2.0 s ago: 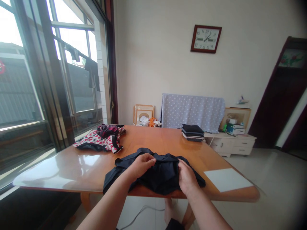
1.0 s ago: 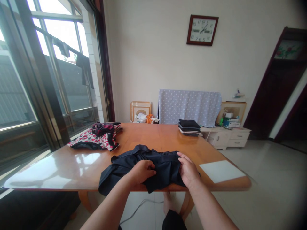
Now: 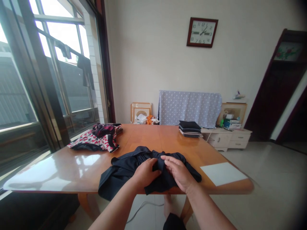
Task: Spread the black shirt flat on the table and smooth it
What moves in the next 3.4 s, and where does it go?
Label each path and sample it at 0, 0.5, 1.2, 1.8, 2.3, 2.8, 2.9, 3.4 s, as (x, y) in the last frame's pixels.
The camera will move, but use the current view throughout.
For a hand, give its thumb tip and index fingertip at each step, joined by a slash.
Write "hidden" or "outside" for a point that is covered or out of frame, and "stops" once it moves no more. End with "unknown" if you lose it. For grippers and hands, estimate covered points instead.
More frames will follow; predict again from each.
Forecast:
black T-shirt: (150, 170) (151, 171) (153, 170) (154, 168) (155, 168) (152, 164) (151, 166) (151, 161)
left hand: (159, 172)/(158, 164) (153, 156)/(153, 157) (146, 174)/(147, 172) (151, 160)/(148, 155) (148, 167)/(148, 167) (128, 150)/(126, 148) (134, 152)/(132, 151) (147, 166)/(148, 165)
right hand: (166, 161)/(163, 158) (154, 163)/(154, 162) (193, 140)/(191, 139) (190, 149)/(191, 150) (185, 163)/(182, 154) (182, 162)/(179, 155) (181, 162)/(178, 155) (186, 161)/(184, 152)

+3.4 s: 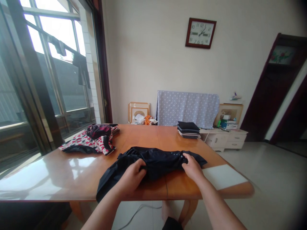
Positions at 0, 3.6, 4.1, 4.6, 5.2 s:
black T-shirt: (150, 164) (153, 172) (153, 180) (149, 186) (141, 187)
left hand: (145, 171)/(146, 170) (117, 132)/(121, 136) (136, 144)/(134, 146) (153, 160)/(155, 161) (159, 186)/(157, 179)
right hand: (186, 164)/(183, 154) (181, 133)/(179, 134) (180, 136)/(174, 141) (157, 162)/(154, 167) (141, 167)/(142, 161)

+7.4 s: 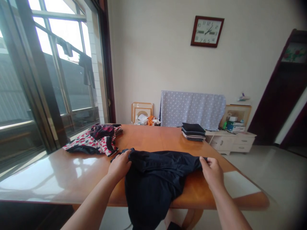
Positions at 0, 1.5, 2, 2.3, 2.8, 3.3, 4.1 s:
black T-shirt: (156, 179) (158, 154) (155, 132) (167, 132) (159, 159) (153, 147) (152, 145)
left hand: (129, 163)/(132, 151) (127, 106)/(132, 106) (122, 76)/(117, 63) (113, 72)/(118, 60) (143, 139)/(141, 150) unknown

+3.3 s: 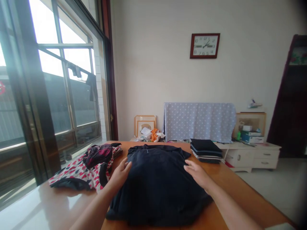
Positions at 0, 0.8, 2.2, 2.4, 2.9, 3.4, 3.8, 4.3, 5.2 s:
black T-shirt: (157, 179) (157, 174) (154, 176) (154, 176) (157, 176) (159, 191) (160, 200) (161, 210) (158, 214)
right hand: (185, 165)/(185, 159) (203, 188)/(200, 180) (197, 191)/(192, 185) (195, 196)/(191, 190) (209, 184)/(209, 180) (240, 216)/(233, 206) outside/(233, 221) outside outside

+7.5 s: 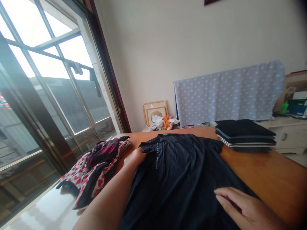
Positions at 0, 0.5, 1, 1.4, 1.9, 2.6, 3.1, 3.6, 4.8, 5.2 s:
black T-shirt: (180, 179) (178, 182) (177, 186) (175, 189) (175, 190) (167, 209) (151, 207) (146, 204) (156, 200) (161, 215)
right hand: (221, 201)/(214, 194) (219, 205)/(213, 198) (220, 207)/(214, 199) (223, 215)/(212, 205) outside/(219, 227) outside outside outside/(93, 227) (116, 193)/(115, 188) outside

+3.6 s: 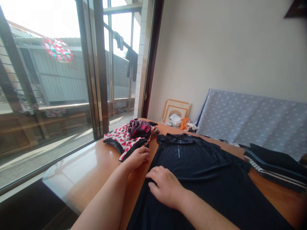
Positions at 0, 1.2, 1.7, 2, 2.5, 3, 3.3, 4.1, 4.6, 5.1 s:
black T-shirt: (199, 180) (196, 182) (202, 193) (206, 196) (210, 203) (220, 207) (220, 207) (230, 220) (223, 212) (227, 219)
left hand: (151, 155)/(151, 153) (154, 161)/(156, 158) (152, 164)/(155, 162) (156, 162)/(156, 162) (158, 165)/(155, 161) (180, 185)/(176, 177) (185, 189)/(181, 178) outside outside (144, 198)/(136, 200)
right hand: (152, 184)/(147, 178) (157, 163)/(154, 159) (170, 194)/(168, 190) (187, 217)/(184, 214) outside outside outside outside outside outside

